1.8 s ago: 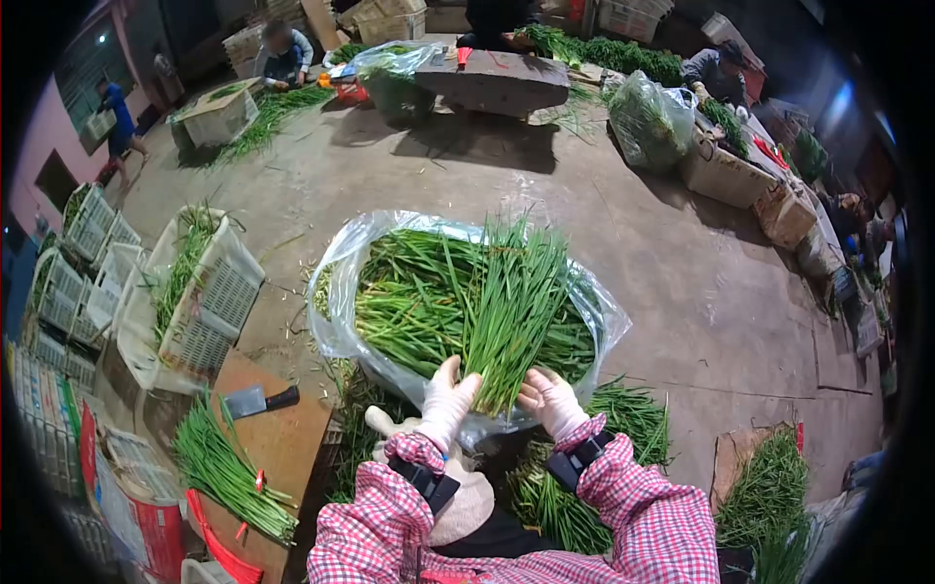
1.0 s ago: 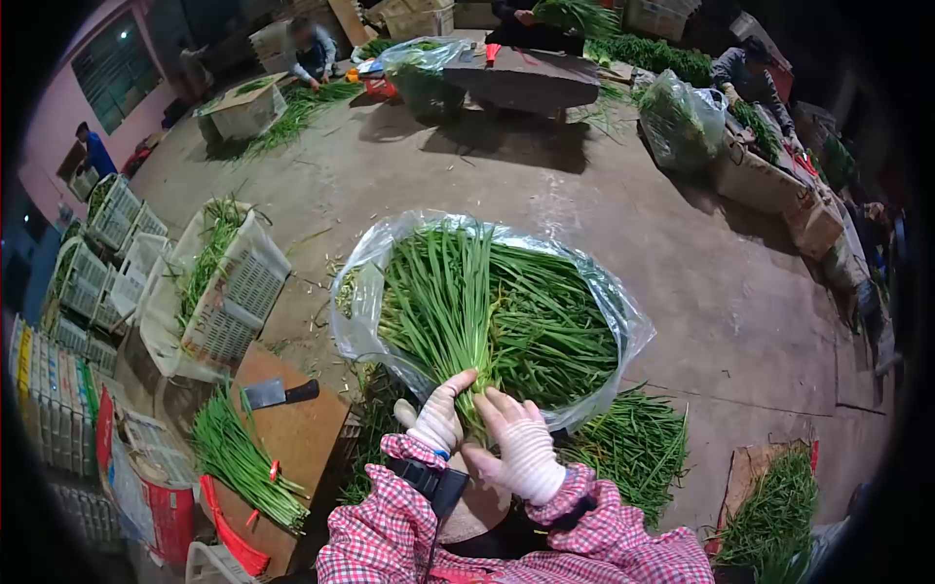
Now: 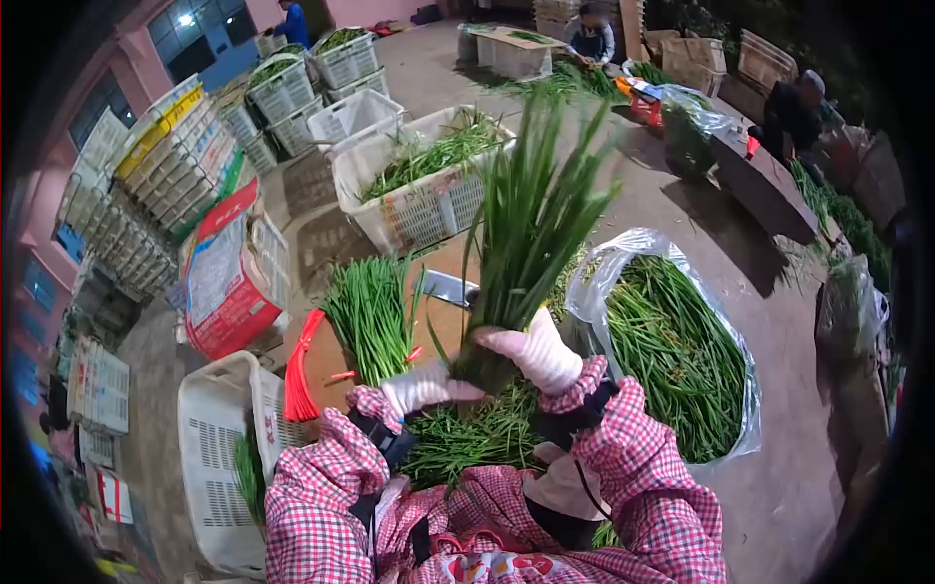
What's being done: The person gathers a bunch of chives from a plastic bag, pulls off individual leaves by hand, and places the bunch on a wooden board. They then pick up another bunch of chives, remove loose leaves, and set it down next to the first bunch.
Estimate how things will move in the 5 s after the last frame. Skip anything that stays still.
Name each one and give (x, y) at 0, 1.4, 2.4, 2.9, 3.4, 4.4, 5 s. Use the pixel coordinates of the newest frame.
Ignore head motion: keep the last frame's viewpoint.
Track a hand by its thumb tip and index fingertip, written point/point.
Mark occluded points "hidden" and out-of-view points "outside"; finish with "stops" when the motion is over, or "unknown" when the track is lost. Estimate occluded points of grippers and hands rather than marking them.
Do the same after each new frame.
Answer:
bunch of green chives: (523, 241) (278, 436) (249, 473) (260, 466) (271, 472) (279, 479) (283, 471)
left hand: (480, 400)/(493, 363) (220, 394)/(237, 395) (191, 447)/(203, 442) (174, 448)/(189, 450) (187, 467)/(197, 455) (196, 472)/(212, 471) (200, 451)/(206, 435)
right hand: (481, 336)/(474, 304) (422, 442)/(423, 431) (328, 473)/(329, 476) (466, 485)/(474, 462) (357, 443)/(350, 432) (373, 439)/(359, 453) (433, 470)/(418, 473)

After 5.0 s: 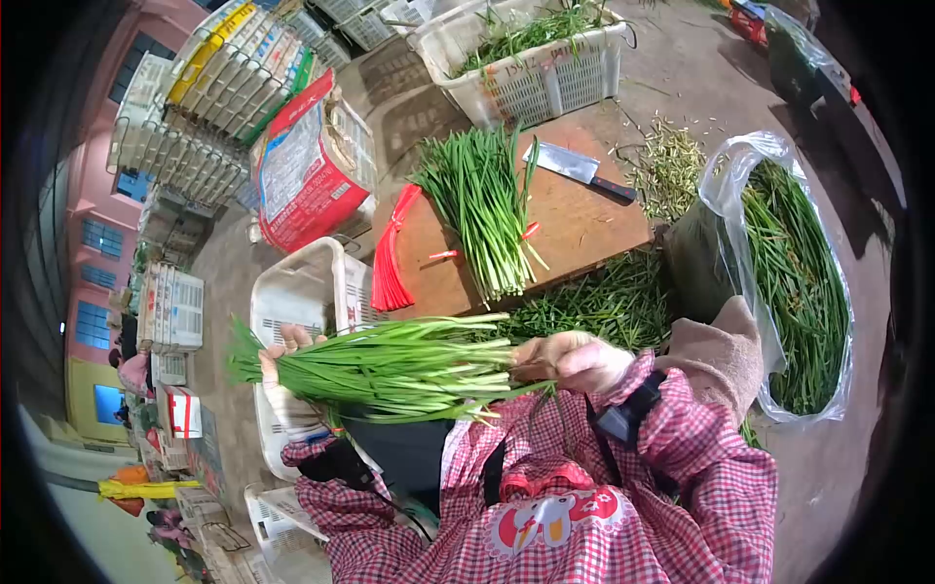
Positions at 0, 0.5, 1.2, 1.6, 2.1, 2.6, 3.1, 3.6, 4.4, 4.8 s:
left hand: (273, 352)/(282, 332) (266, 360)/(282, 355) (275, 362)/(289, 361) (262, 366)/(276, 351) (267, 374)/(282, 353) (286, 373)/(299, 343) (272, 371)/(281, 346) (284, 371)/(293, 349) (267, 377)/(273, 358) (280, 365)/(293, 343)
right hand: (568, 368)/(548, 372) (484, 364)/(468, 345) (487, 357)/(467, 344) (583, 376)/(570, 382) (469, 363)/(457, 368) (501, 368)/(471, 364) (555, 392)/(551, 345) (466, 356)/(451, 356) (485, 373)/(474, 361) (490, 377)/(476, 369)

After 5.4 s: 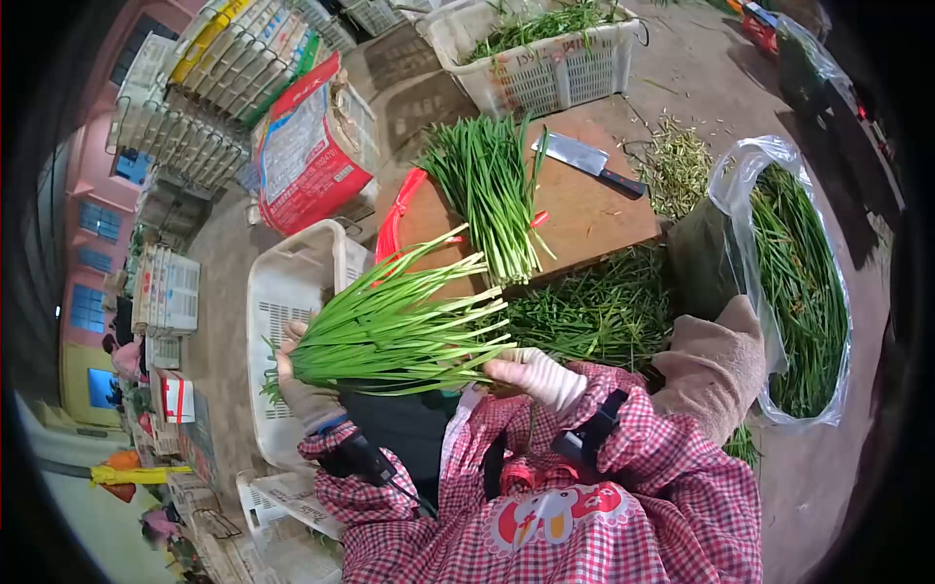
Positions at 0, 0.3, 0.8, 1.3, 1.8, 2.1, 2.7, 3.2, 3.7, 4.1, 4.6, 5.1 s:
bunch of green chives: (386, 331) (377, 332) (360, 333) (373, 335) (375, 334) (381, 340) (373, 345) (382, 353) (372, 365) (355, 355) (361, 353) (366, 353)
left hand: (283, 346)/(287, 324) (262, 363)/(275, 349) (240, 373)/(255, 338) (273, 361)/(288, 329) (273, 365)/(304, 326) (276, 365)/(294, 334) (264, 358)/(270, 348) (266, 358)/(282, 346) (260, 359)/(276, 357) (250, 349)/(268, 344) (250, 361)/(267, 358) (255, 357)/(272, 360)
right hand: (490, 365)/(476, 361) (494, 355)/(491, 356) (502, 346)/(486, 350) (553, 402)/(547, 427) (524, 350)/(509, 334) (490, 324)/(482, 333) (572, 390)/(560, 356) (502, 346)/(477, 329) (486, 366)/(473, 361) (574, 398)/(567, 395) (459, 365)/(448, 372) (572, 363)/(559, 330)

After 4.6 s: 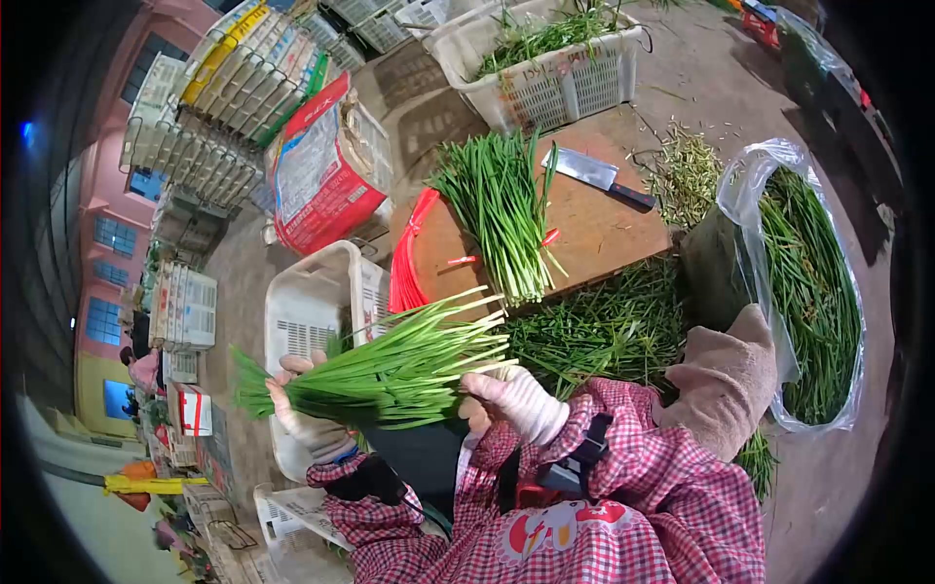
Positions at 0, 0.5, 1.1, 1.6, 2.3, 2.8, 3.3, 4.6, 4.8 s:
bunch of green chives: (377, 374) (382, 374) (394, 385) (381, 385) (390, 390) (391, 385) (384, 382) (366, 390) (370, 396)
left hand: (269, 382)/(285, 380) (273, 377)/(290, 381) (277, 387)/(296, 378) (265, 391)/(284, 391) (273, 388)/(292, 385) (275, 383)/(295, 384) (266, 383)/(285, 384) (252, 372)/(272, 361) (253, 374)/(271, 377)
right hand: (471, 386)/(461, 392) (583, 381)/(571, 349) (495, 366)/(491, 360) (568, 365)/(567, 357) (502, 368)/(498, 362) (522, 352)/(521, 358) (565, 365)/(550, 348) (604, 393)/(598, 383) (559, 368)/(551, 353)

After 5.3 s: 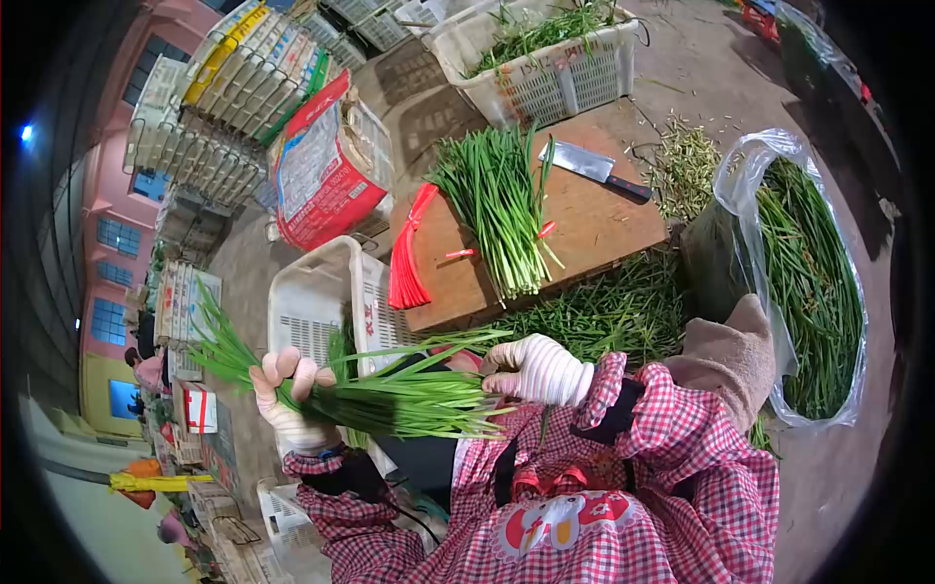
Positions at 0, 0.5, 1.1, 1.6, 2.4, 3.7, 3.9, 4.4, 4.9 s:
bunch of green chives: (362, 397) (364, 389) (358, 398) (362, 396) (363, 392) (339, 391) (325, 383) (319, 326) (364, 309)
left hand: (258, 360)/(277, 373) (264, 360)/(280, 370) (271, 374)/(265, 361) (270, 370)/(275, 356) (263, 358)/(291, 373) (224, 345)/(247, 351) (215, 327)/(239, 331) (206, 289)/(223, 292) (232, 293)/(248, 287)
right hand: (489, 385)/(487, 375) (512, 384)/(505, 386) (539, 409)/(536, 388) (496, 415)/(495, 412) (499, 401)/(505, 379) (507, 372)/(489, 342) (525, 365)/(515, 373) (560, 386)/(552, 355) (546, 366)/(541, 356)

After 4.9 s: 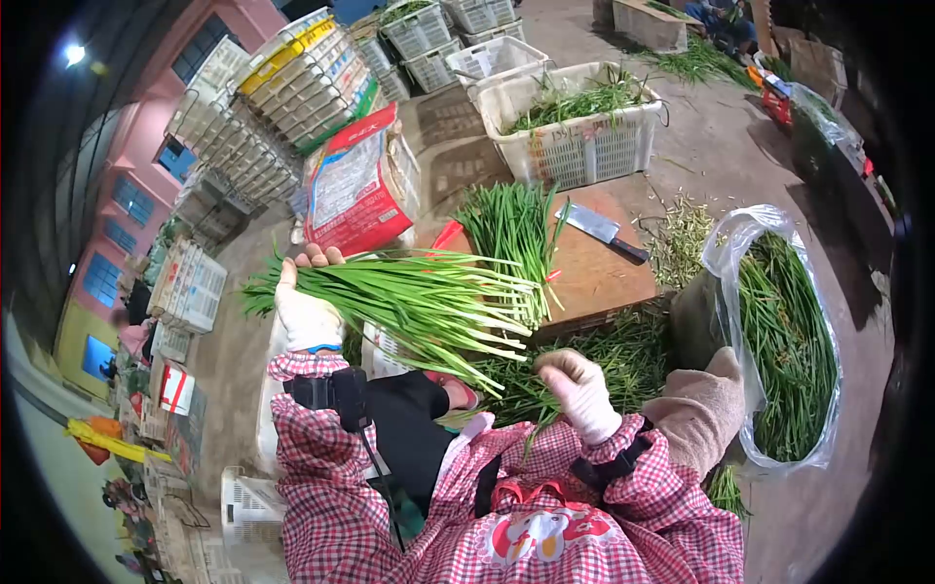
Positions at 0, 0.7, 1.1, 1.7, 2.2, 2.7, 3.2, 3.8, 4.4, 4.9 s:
bunch of green chives: (397, 302) (417, 324) (401, 314) (404, 332) (387, 323) (378, 333) (565, 297) (569, 266) (497, 240) (509, 247)
left hand: (285, 260)/(302, 259) (307, 307)/(320, 305) (291, 307)/(303, 302) (290, 308)/(299, 308) (278, 311)/(290, 304) (372, 297)/(388, 294) (393, 286)/(421, 274) (547, 350)/(537, 321) (507, 293)/(499, 281) (496, 280)/(495, 296)
right hand: (543, 372)/(539, 365) (504, 339)/(501, 326) (580, 369)/(569, 362) (498, 331)/(484, 327) (572, 393)/(571, 343) (433, 369)/(450, 306) (564, 273)/(550, 268) (558, 256)/(551, 266) (500, 209)/(514, 200) (563, 305)/(561, 301)

